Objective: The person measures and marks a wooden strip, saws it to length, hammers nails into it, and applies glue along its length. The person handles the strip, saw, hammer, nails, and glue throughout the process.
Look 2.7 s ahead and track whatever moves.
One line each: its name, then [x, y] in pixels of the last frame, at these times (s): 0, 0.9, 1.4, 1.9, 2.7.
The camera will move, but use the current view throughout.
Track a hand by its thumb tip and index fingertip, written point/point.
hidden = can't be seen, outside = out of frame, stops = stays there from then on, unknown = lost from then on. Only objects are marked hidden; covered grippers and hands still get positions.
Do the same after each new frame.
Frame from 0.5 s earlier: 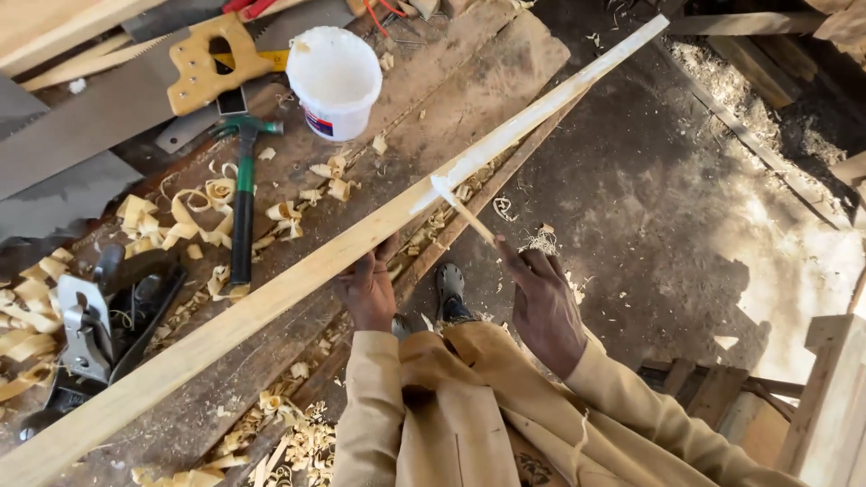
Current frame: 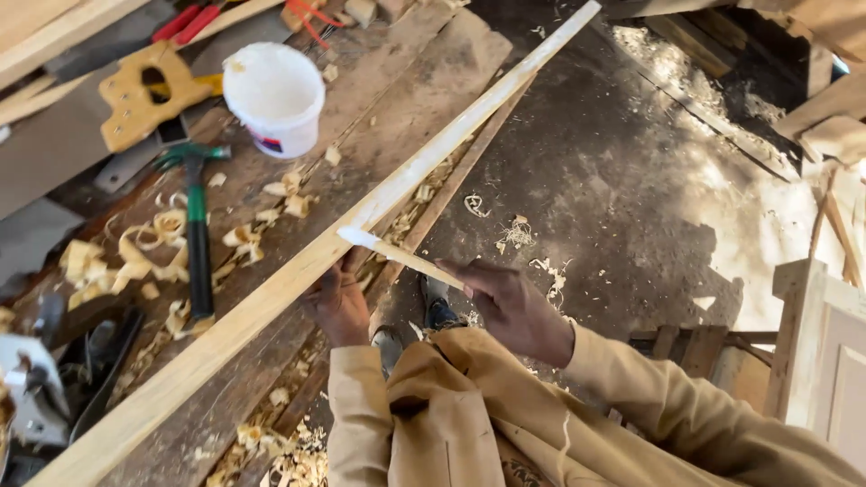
long wooden strip: [318, 264] [356, 220] [360, 228] [356, 227] [352, 220]
small wooden glue spreader stick: [406, 258] [550, 83] [561, 79] [561, 79] [584, 63]
left hand: [324, 260]/[299, 238] [327, 263]/[309, 253] [340, 254]/[313, 239] [323, 269]/[298, 255] [325, 263]/[299, 247]
right hand: [477, 283]/[452, 278] [574, 119]/[563, 93] [586, 106]/[572, 86] [587, 107]/[573, 87] [605, 94]/[597, 77]

